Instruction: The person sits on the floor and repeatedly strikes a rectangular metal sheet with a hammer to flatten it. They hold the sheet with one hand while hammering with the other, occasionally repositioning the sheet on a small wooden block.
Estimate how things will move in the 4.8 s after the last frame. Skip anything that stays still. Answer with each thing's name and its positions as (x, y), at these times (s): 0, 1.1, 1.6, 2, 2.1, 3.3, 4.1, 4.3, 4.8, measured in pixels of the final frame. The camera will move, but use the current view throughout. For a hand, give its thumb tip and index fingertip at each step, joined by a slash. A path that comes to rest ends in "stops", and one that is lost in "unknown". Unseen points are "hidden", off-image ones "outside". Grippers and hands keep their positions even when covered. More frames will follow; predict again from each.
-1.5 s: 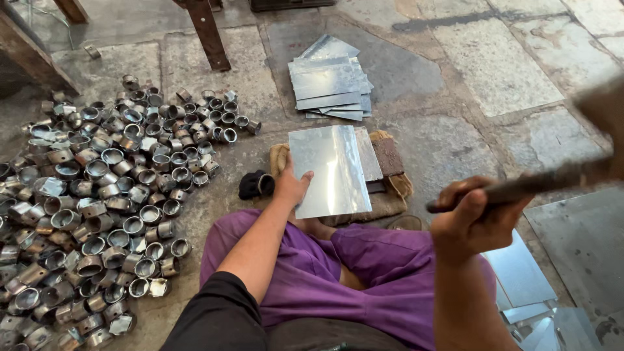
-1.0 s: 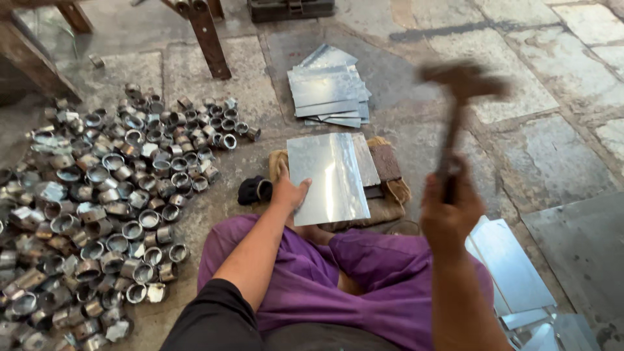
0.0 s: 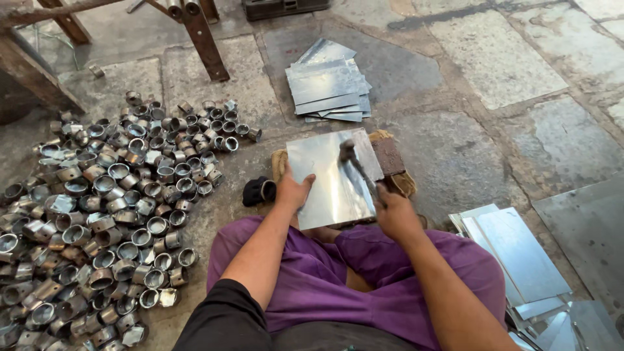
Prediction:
ball-peen hammer: (361, 173) (476, 148) (485, 103) (380, 115) (402, 101) (379, 101) (442, 105) (389, 129) (412, 103)
right hand: (381, 193)/(382, 175) (427, 176)/(427, 172) (438, 164)/(446, 150) (392, 164)/(402, 141) (404, 156)/(418, 133) (389, 148)/(398, 128) (418, 132)/(430, 118) (382, 145)/(393, 124) (390, 127)/(406, 109)

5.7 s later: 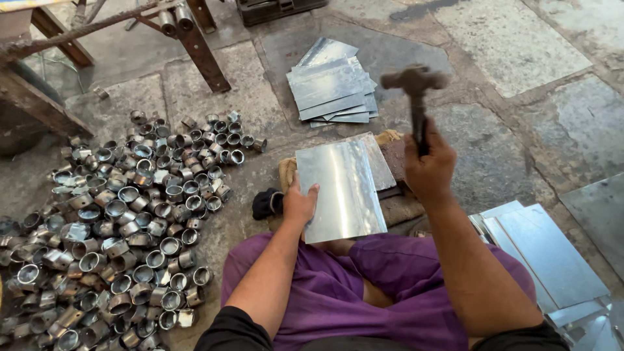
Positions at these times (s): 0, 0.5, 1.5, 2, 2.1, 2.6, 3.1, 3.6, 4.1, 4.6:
rectangular metal sheet: (339, 191) (338, 192) (332, 186) (328, 182) (328, 181) (322, 175) (318, 173) stops
ball-peen hammer: (417, 107) (402, 120) (400, 145) (403, 147) (435, 144) (423, 139) (414, 139) (398, 156) (386, 171) (379, 186)
left hand: (317, 186)/(294, 171) (314, 186)/(293, 173) (307, 181)/(285, 171) (303, 175)/(291, 164) (302, 174)/(293, 166) (296, 172)/(290, 167) (293, 170)/(287, 166) (291, 168)/(283, 164) (291, 168)/(283, 169) (289, 168)/(282, 171)
right hand: (408, 139)/(419, 121) (398, 150)/(409, 131) (402, 175)/(411, 154) (402, 177)/(410, 160) (420, 174)/(428, 158) (416, 173)/(429, 148) (412, 175)/(423, 154) (400, 182)/(408, 166) (387, 193)/(393, 174) (391, 201)/(394, 184)

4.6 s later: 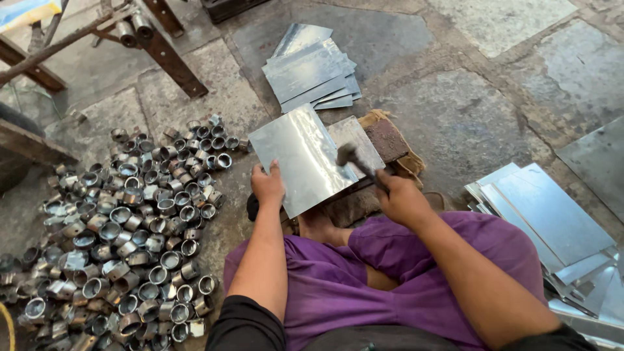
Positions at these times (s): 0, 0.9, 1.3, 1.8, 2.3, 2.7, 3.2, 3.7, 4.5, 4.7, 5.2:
rectangular metal sheet: (302, 160) (295, 158) (294, 158) (291, 156) (310, 174) (311, 179) (311, 179) (311, 183) (311, 189) (310, 188) (305, 187)
ball-peen hammer: (364, 169) (444, 137) (394, 142) (376, 167) (414, 134) (364, 160) (359, 170) (360, 158) (377, 119) (359, 139) (359, 141)
left hand: (276, 162)/(269, 165) (269, 160)/(260, 164) (267, 159)/(261, 163) (267, 158)/(260, 161) (284, 168)/(268, 153) (286, 174)/(274, 159) (286, 174)/(273, 159) (287, 175)/(275, 160) (286, 180)/(276, 163) (284, 180)/(274, 165) (278, 176)/(277, 174)
right hand: (377, 182)/(378, 164) (422, 169)/(428, 154) (395, 174)/(401, 159) (383, 193)/(386, 178) (409, 171)/(419, 143) (371, 183)/(378, 170) (366, 189)/(371, 173) (368, 178)/(370, 165) (378, 150)/(385, 133) (367, 161)/(371, 157) (366, 162)/(371, 153)

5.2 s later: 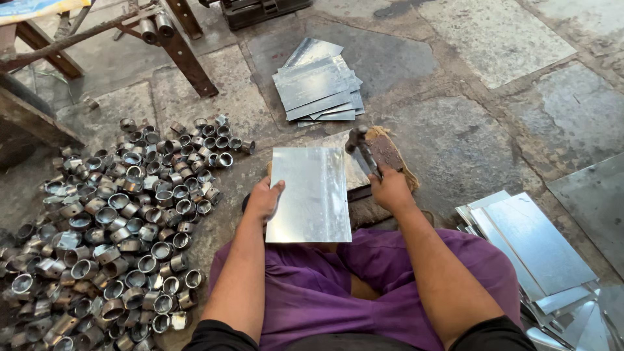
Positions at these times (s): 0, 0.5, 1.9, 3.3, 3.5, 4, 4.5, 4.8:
rectangular metal sheet: (309, 194) (318, 175) (314, 180) (317, 183) (316, 183) (312, 180) stops
ball-peen hammer: (366, 154) (403, 139) (429, 126) (369, 160) (385, 140) (362, 161) (364, 175) (410, 158)
left hand: (284, 181)/(283, 179) (279, 182)/(285, 169) (293, 181)/(285, 175) (293, 183)/(286, 173) (292, 182)/(283, 169) (285, 180)/(278, 166) (278, 177)/(275, 176) (279, 177)/(277, 176)
right hand: (371, 175)/(377, 167) (401, 159)/(402, 160) (412, 159)/(418, 145) (372, 177)/(374, 158) (382, 165)/(392, 152) (371, 185)/(375, 165) (368, 193)/(374, 175) (397, 183)/(408, 159)

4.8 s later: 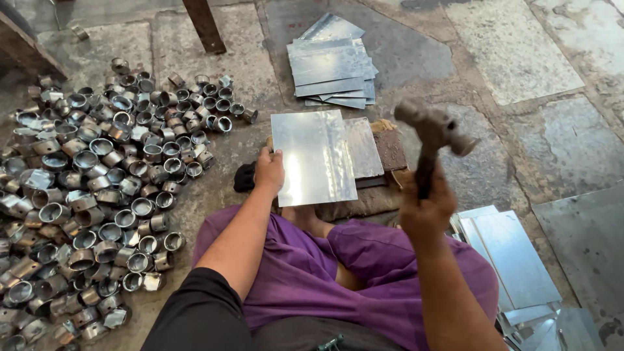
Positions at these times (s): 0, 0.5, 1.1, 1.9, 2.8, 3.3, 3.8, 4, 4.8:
rectangular metal sheet: (312, 158) (312, 151) (311, 143) (319, 147) (322, 156) (324, 159) (326, 160) (326, 163) (327, 171)
ball-peen hammer: (428, 156) (451, 155) (422, 165) (393, 166) (455, 136) (407, 134) (371, 150) (486, 130) (437, 161)
left hand: (279, 151)/(276, 150) (283, 143)/(276, 143) (288, 141)/(284, 140) (295, 142)/(289, 136) (298, 151)/(295, 146) (299, 152)/(297, 148) (302, 154)/(297, 148) (303, 155)/(298, 151) (306, 161)/(290, 148)
right hand: (410, 179)/(425, 157) (433, 181)/(451, 157) (408, 197)/(422, 173) (386, 185)/(391, 172) (431, 171)/(437, 155) (402, 170)/(415, 150) (375, 181)/(383, 164) (446, 166)/(455, 150) (398, 177)/(422, 157)

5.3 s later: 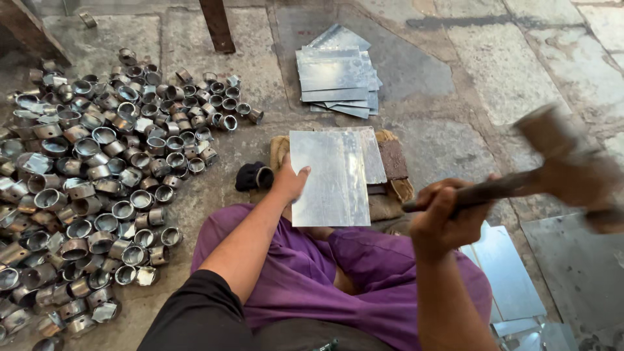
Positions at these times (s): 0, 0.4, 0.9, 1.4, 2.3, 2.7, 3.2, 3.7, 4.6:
rectangular metal sheet: (329, 178) (323, 180) (325, 182) (327, 181) (324, 184) (314, 183) (312, 181) (312, 174) (312, 172)
ball-peen hammer: (517, 185) (408, 132) (371, 149) (362, 162) (369, 140) (395, 127) (393, 133) (394, 140) (387, 163)
left hand: (308, 167)/(293, 152) (303, 169)/(289, 152) (305, 169)/(293, 154) (306, 170)/(288, 154) (303, 172)/(292, 160) (294, 170)/(288, 156) (291, 167)/(285, 157) (290, 161)/(284, 152) (288, 160)/(282, 153)
right hand: (443, 189)/(469, 173) (400, 179)/(413, 158) (373, 180)/(380, 166) (373, 181)/(380, 170) (368, 173)/(375, 156) (394, 170)/(406, 153) (391, 172)/(399, 159) (389, 185)/(399, 170) (386, 202)/(395, 186)

